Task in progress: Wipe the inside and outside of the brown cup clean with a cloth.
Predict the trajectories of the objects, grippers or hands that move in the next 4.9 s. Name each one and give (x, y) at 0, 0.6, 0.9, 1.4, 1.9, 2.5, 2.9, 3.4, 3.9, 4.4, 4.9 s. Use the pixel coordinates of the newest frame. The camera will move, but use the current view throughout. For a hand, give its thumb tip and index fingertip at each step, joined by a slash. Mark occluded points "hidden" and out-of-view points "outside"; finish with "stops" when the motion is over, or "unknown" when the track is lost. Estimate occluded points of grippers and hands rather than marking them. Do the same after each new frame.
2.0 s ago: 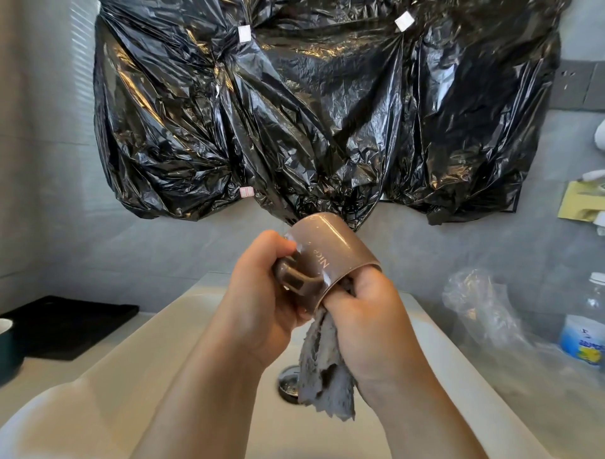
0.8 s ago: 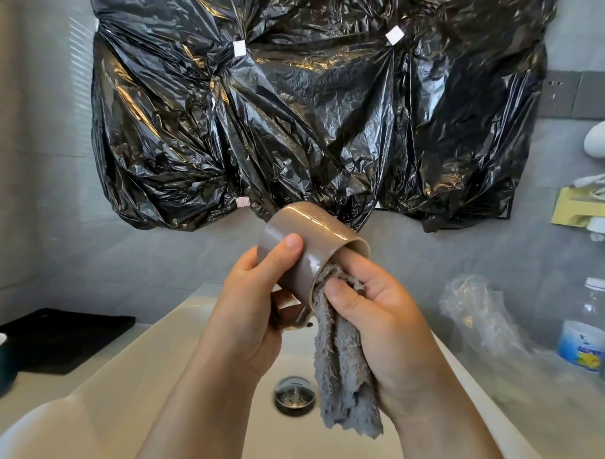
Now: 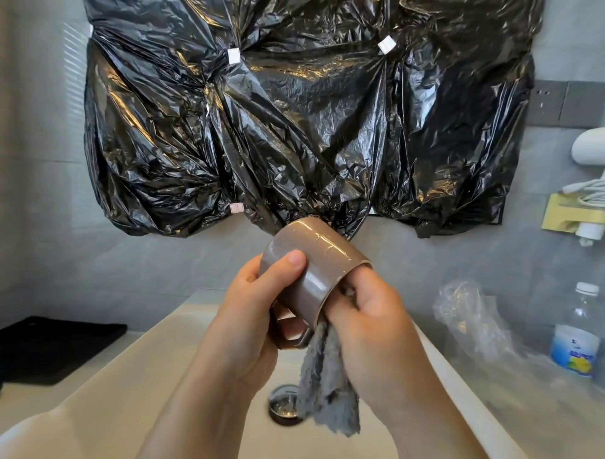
brown cup: (314, 268) (311, 267) (322, 277) (310, 276) (302, 267) (271, 264) (298, 263) (301, 264) (328, 294) (302, 278) (284, 273)
grey cloth: (328, 374) (327, 375) (338, 395) (327, 394) (352, 366) (320, 342) (339, 348) (384, 287) (410, 267) (356, 300) (321, 301)
left hand: (314, 267)/(307, 265) (302, 258)/(302, 263) (321, 270)/(309, 263) (299, 248)/(296, 269) (305, 257)/(298, 239) (250, 233)/(275, 251) (310, 256)/(298, 234) (309, 273)/(302, 255) (326, 307)/(346, 297) (315, 283)/(332, 273) (293, 267)/(328, 270)
right hand: (309, 287)/(297, 274) (317, 281)/(298, 267) (308, 291)/(294, 285) (316, 297)/(292, 288) (338, 270)/(303, 247) (301, 303)/(293, 251) (323, 281)/(309, 261) (401, 255)/(394, 224) (432, 232)/(430, 229) (347, 262)/(358, 246) (337, 296)/(305, 264)

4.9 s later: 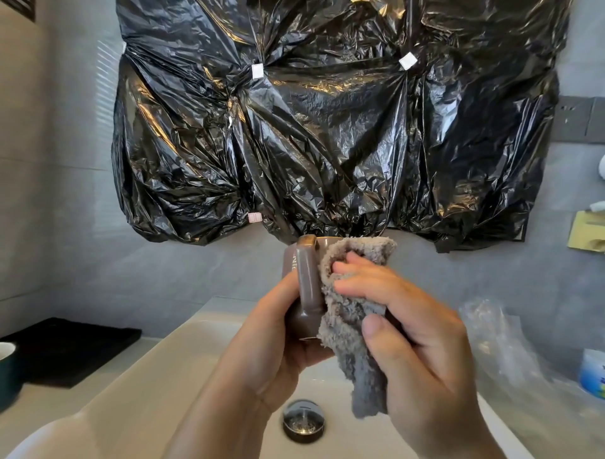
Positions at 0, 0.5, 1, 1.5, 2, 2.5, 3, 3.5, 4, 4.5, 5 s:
brown cup: (312, 287) (311, 287) (333, 295) (348, 288) (361, 301) (362, 306) (360, 300) (357, 297) (356, 289) (354, 295) (313, 295)
grey cloth: (352, 317) (345, 328) (367, 328) (394, 318) (419, 291) (404, 314) (407, 324) (408, 320) (408, 315) (396, 316) (358, 311)
left hand: (322, 281)/(357, 285) (328, 272)/(353, 278) (343, 282)/(351, 273) (372, 299)/(343, 256) (405, 339)/(349, 226) (354, 295)/(364, 253) (329, 277)/(344, 267) (326, 258)/(345, 271) (367, 290)/(351, 265) (331, 266)/(353, 282) (324, 265)/(328, 255)
right hand: (369, 312)/(335, 278) (340, 306)/(325, 279) (374, 281)/(379, 241) (405, 265)/(427, 244) (406, 275)/(430, 238) (426, 262)/(437, 237) (419, 285)/(417, 260) (422, 250)/(424, 248) (430, 250)/(437, 262) (420, 278)/(421, 242) (376, 278)/(369, 232)

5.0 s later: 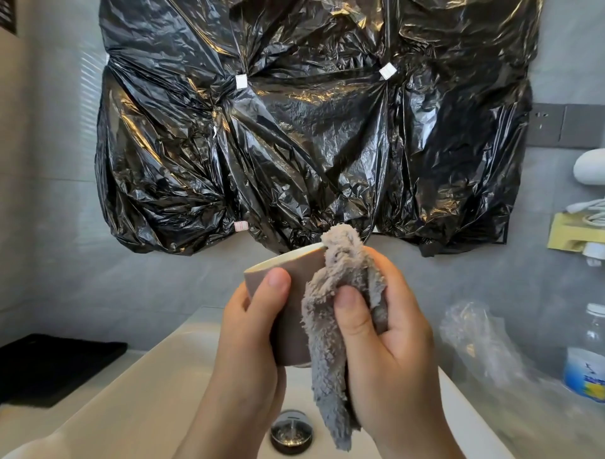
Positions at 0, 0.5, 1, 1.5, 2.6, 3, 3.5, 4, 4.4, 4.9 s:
brown cup: (291, 305) (306, 317) (304, 298) (282, 293) (276, 285) (272, 290) (307, 316) (319, 324) (304, 313) (292, 298)
grey cloth: (333, 320) (358, 320) (350, 317) (328, 330) (325, 338) (336, 338) (374, 317) (384, 310) (365, 319) (355, 314)
left hand: (297, 275)/(308, 264) (315, 293)/(324, 272) (327, 291)/(317, 269) (297, 286)/(301, 272) (305, 300)/(278, 257) (281, 285)/(270, 253) (316, 298)/(325, 273) (326, 310)/(326, 287) (307, 288)/(312, 274) (307, 285)/(310, 261)
right hand: (348, 287)/(344, 241) (369, 281)/(355, 252) (360, 284)/(358, 247) (337, 299)/(334, 268) (337, 293)/(332, 255) (328, 314)/(325, 272) (368, 266)/(383, 253) (373, 292)/(374, 271) (361, 278)/(369, 274) (346, 279)/(351, 268)

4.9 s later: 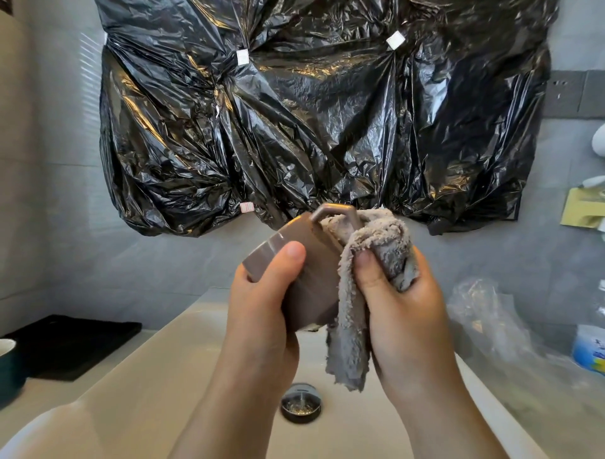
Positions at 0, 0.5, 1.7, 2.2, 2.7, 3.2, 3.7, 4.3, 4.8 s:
brown cup: (298, 271) (300, 270) (304, 271) (323, 291) (305, 286) (345, 312) (285, 268) (288, 273) (295, 264)
grey cloth: (361, 284) (367, 283) (360, 298) (384, 280) (363, 293) (406, 300) (336, 286) (332, 295) (342, 311)
left hand: (313, 256)/(316, 235) (300, 252)/(315, 236) (294, 238)/(297, 246) (360, 289)/(307, 250) (304, 249)/(292, 248) (341, 299)/(360, 280) (283, 250)/(292, 238) (281, 241)/(294, 238) (274, 234)/(298, 232)
right hand: (352, 249)/(357, 240) (354, 262)/(364, 228) (346, 266)/(362, 233) (376, 283)/(367, 240) (347, 282)/(350, 238) (390, 262)/(393, 241) (315, 291)/(321, 235) (311, 291)/(322, 227) (320, 285)/(330, 275)

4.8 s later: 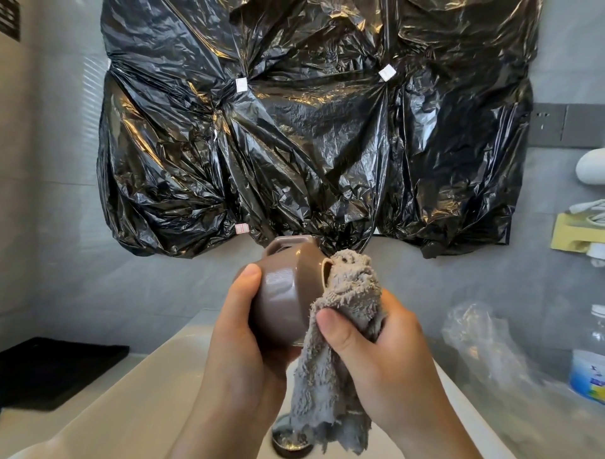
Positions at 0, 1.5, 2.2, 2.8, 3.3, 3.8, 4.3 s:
brown cup: (288, 292) (277, 290) (296, 299) (305, 305) (314, 310) (314, 309) (342, 327)
grey cloth: (336, 345) (318, 323) (334, 345) (358, 334) (377, 331) (363, 335) (408, 326)
left hand: (267, 264)/(292, 258) (251, 266)/(286, 261) (288, 278)/(293, 258) (305, 300)/(296, 253) (312, 306)/(297, 253) (321, 305)/(298, 251) (367, 345)/(327, 264)
right hand: (313, 318)/(324, 307) (285, 334)/(306, 285) (329, 311)/(323, 273) (358, 296)/(352, 272) (374, 266)/(365, 270) (362, 273)/(350, 271) (390, 279)/(400, 274)

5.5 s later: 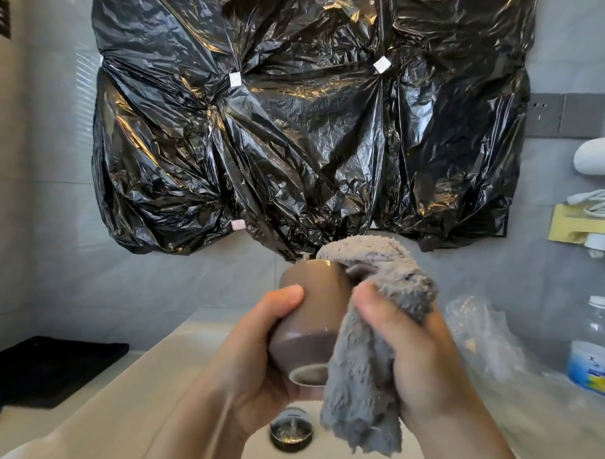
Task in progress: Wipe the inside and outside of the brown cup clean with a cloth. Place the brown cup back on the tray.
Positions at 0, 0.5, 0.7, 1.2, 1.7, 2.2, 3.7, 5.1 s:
brown cup: (312, 320) (347, 278) (327, 288) (329, 314) (359, 304) (426, 335) (127, 310) (73, 312)
grey cloth: (373, 333) (398, 324) (377, 324) (382, 299) (450, 268) outside outside hidden
left hand: (317, 318)/(344, 329) (355, 318)/(336, 275) (328, 332)/(318, 281) (344, 355)/(333, 301) (388, 305)/(349, 305) (447, 357)/(409, 325) (134, 344)/(120, 268) (67, 325)/(75, 303)
right hand: (349, 300)/(344, 272) (400, 261)/(401, 272) (380, 266)/(382, 260) (378, 281)/(376, 276) (450, 299)/(442, 291) outside (220, 307)/(196, 304) (90, 321)/(87, 320)

